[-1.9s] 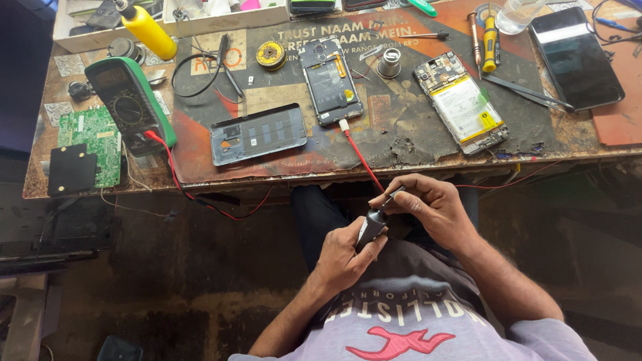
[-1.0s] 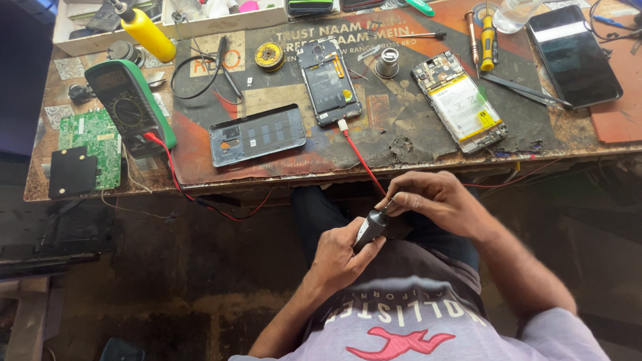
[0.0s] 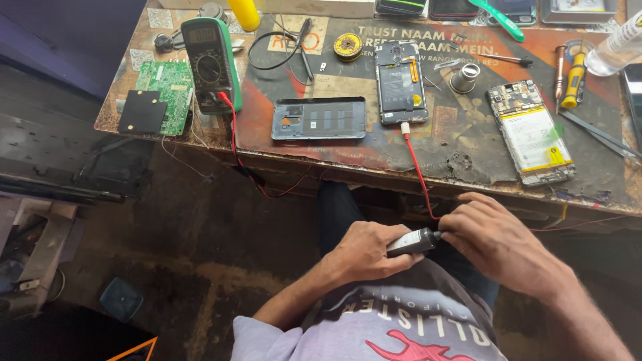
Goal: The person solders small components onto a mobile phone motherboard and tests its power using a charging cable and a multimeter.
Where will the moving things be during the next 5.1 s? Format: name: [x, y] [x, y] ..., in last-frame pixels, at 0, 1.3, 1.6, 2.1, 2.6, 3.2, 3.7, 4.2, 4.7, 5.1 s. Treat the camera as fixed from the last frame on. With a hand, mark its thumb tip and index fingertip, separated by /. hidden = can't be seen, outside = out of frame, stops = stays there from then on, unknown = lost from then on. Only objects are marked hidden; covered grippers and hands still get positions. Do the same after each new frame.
black glue tube with white label: [411, 242] [393, 251] [391, 252] [398, 251] outside outside outside stops
left hand: [418, 260]/[414, 243] [402, 269]/[399, 246] [397, 274]/[395, 254] [385, 266]/[400, 244] [358, 205]/[353, 219] [355, 213]/[349, 227] [355, 215]/[349, 223] [407, 354]/[485, 351] outside [387, 156]/[391, 167]
right hand: [445, 240]/[449, 228] [417, 255]/[430, 249] [420, 266]/[417, 225] [447, 273]/[422, 232] [364, 16]/outside outside outside [502, 74]/[509, 65] [540, 29]/[542, 29] [632, 108]/[639, 96]

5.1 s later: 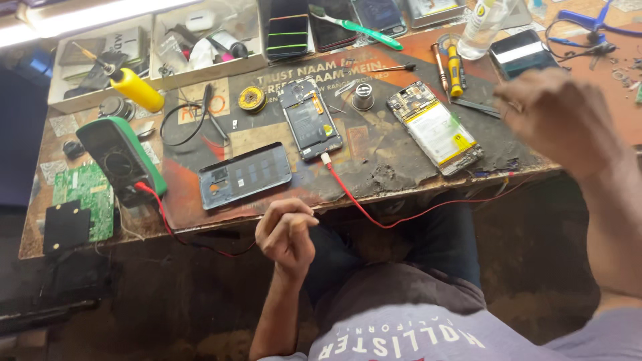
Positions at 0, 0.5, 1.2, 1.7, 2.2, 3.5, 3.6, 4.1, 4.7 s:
metal tweezers: [475, 106] [498, 105] [414, 158] [409, 158] [404, 160] [409, 154] stops
left hand: [304, 211]/[315, 216] [336, 188]/[326, 180] [342, 191]/[330, 176] [344, 196]/[332, 177] [343, 194]/[332, 176] [342, 196]/[332, 177] [342, 195]/[332, 177] [340, 196]/[331, 176] [336, 192]/[326, 178]
right hand: [498, 104]/[500, 93] [525, 124]/[521, 112] [390, 155]/[396, 148] [384, 161]/[382, 154] [377, 164]/[379, 157] [382, 159]/[381, 153] stops

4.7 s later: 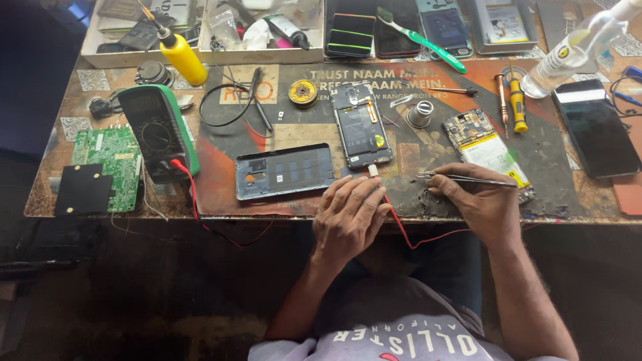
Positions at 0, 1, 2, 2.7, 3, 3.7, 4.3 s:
metal tweezers: [467, 179] [469, 181] [465, 181] [467, 159] [461, 155] stops

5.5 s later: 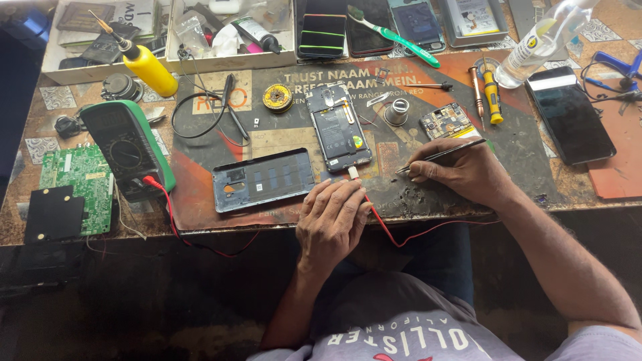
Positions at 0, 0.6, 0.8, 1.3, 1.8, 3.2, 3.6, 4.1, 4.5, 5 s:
left hand: [370, 202]/[362, 189] [387, 209]/[376, 191] [389, 197]/[381, 183] [388, 197]/[384, 183] [387, 197]/[384, 184] [388, 196]/[383, 183] [389, 195]/[383, 178] stops

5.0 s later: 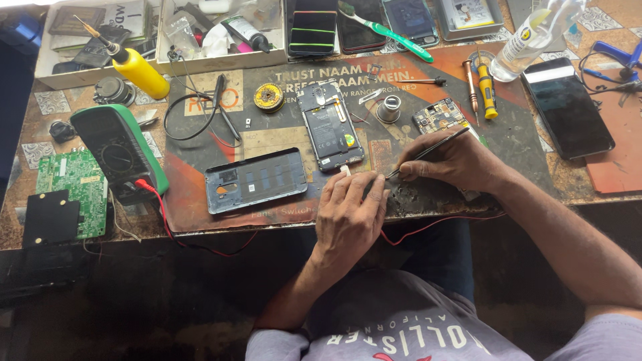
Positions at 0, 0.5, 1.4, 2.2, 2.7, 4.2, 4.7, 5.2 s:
metal tweezers: [428, 150] [430, 150] [444, 198] [439, 198] [441, 183] [439, 188] stops
right hand: [406, 170]/[401, 165] [408, 167]/[402, 160] [412, 183]/[413, 161] [413, 186]/[411, 169] [407, 177]/[407, 169] [403, 183]/[405, 172] stops

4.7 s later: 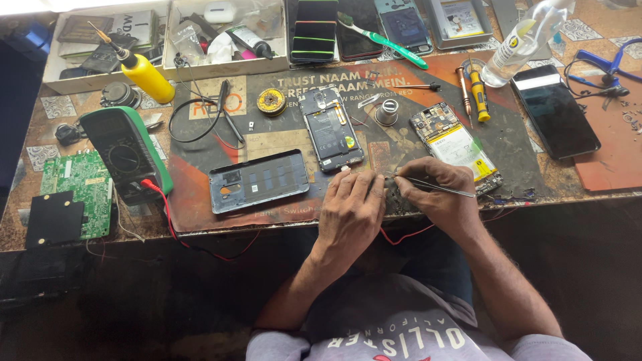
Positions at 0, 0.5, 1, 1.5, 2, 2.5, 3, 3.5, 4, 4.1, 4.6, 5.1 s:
metal tweezers: [434, 187] [434, 187] [434, 188] [435, 187] [433, 188] [433, 188] [433, 187] [432, 187] [431, 187] [431, 187] [442, 187] [427, 198]
right hand: [399, 182]/[401, 173] [399, 182]/[401, 172] [398, 183]/[401, 173] [400, 182]/[401, 173] [399, 183]/[401, 173] [399, 183]/[401, 173] [399, 182]/[402, 173] [398, 181]/[402, 173] [398, 182]/[402, 173] [397, 182]/[402, 173] [410, 174]/[416, 168] [401, 178]/[399, 157]

